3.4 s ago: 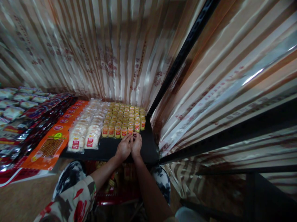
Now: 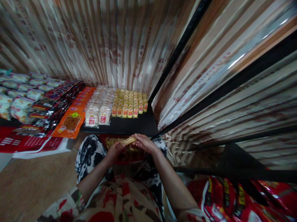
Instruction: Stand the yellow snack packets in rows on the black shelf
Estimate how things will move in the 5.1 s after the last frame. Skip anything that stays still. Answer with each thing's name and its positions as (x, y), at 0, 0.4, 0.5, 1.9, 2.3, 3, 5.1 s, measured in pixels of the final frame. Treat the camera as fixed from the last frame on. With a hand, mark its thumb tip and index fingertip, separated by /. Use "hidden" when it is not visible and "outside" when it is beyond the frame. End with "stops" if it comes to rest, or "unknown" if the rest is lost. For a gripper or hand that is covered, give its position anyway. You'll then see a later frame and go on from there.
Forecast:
yellow snack packet with red label: (129, 141) (128, 140) (128, 140) (144, 116) (142, 111) stops
left hand: (126, 145)/(126, 143) (124, 141)/(125, 146) (123, 138)/(124, 145) (144, 118)/(145, 113) (144, 115)/(145, 112) (143, 119)/(145, 116) (123, 141)/(122, 137)
right hand: (134, 135)/(131, 137) (132, 136)/(131, 136) (132, 137)/(131, 137) (146, 121)/(147, 116) (144, 115)/(144, 111) (144, 117)/(144, 110) (132, 145)/(129, 143)

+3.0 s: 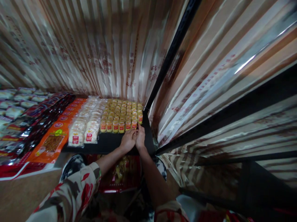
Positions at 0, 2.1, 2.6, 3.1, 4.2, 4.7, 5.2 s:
yellow snack packet with red label: hidden (116, 159) (119, 165) (122, 160) (136, 144) (143, 125) (141, 123)
left hand: (134, 135)/(138, 131) (113, 161)/(114, 155) (113, 169)/(114, 160) (116, 164)/(116, 165) (140, 140)/(135, 141) (141, 134)/(145, 131) (139, 133)/(143, 128)
right hand: (137, 132)/(137, 123) (123, 166)/(120, 163) (122, 166)/(121, 165) (128, 157)/(127, 159) (134, 149)/(136, 142) (143, 130)/(144, 126) (142, 127)/(143, 122)

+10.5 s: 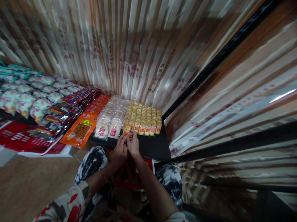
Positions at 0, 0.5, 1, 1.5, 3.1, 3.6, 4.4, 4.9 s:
yellow snack packet with red label: hidden hidden hidden hidden hidden hidden (133, 140) (131, 131)
left hand: (124, 146)/(128, 137) (123, 144)/(127, 134) (123, 141)/(127, 136) (125, 139)/(127, 135) (126, 167)/(127, 166) (126, 164)/(126, 162) (129, 146)/(131, 141) (129, 137)/(129, 130)
right hand: (128, 136)/(130, 131) (128, 135)/(127, 131) (129, 136)/(126, 132) (128, 136)/(125, 131) (126, 163)/(124, 164) (129, 168)/(127, 165) (135, 146)/(134, 143) (133, 136)/(132, 133)

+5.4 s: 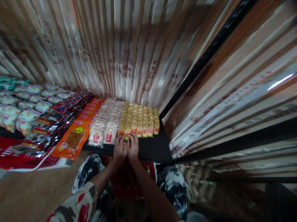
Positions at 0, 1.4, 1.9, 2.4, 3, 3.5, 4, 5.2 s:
yellow snack packet with red label: hidden hidden hidden hidden (130, 172) (131, 176) (137, 155) (134, 135)
left hand: (124, 143)/(127, 136) (131, 173)/(133, 174) (132, 171)/(133, 172) (128, 176)/(132, 169) (128, 174)/(126, 170) (128, 169)/(127, 164) (133, 159)/(131, 157) (128, 145)/(132, 138)

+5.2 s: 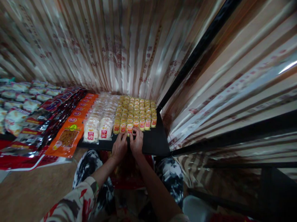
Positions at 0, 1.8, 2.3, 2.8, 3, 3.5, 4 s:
yellow snack packet with red label: hidden hidden hidden (133, 161) (136, 162) (139, 140) (137, 130)
right hand: (132, 134)/(132, 129) (137, 164)/(138, 160) (136, 164)/(136, 159) (134, 169)/(135, 163) (137, 171)/(138, 163) (141, 144)/(142, 139) (139, 135)/(140, 130)

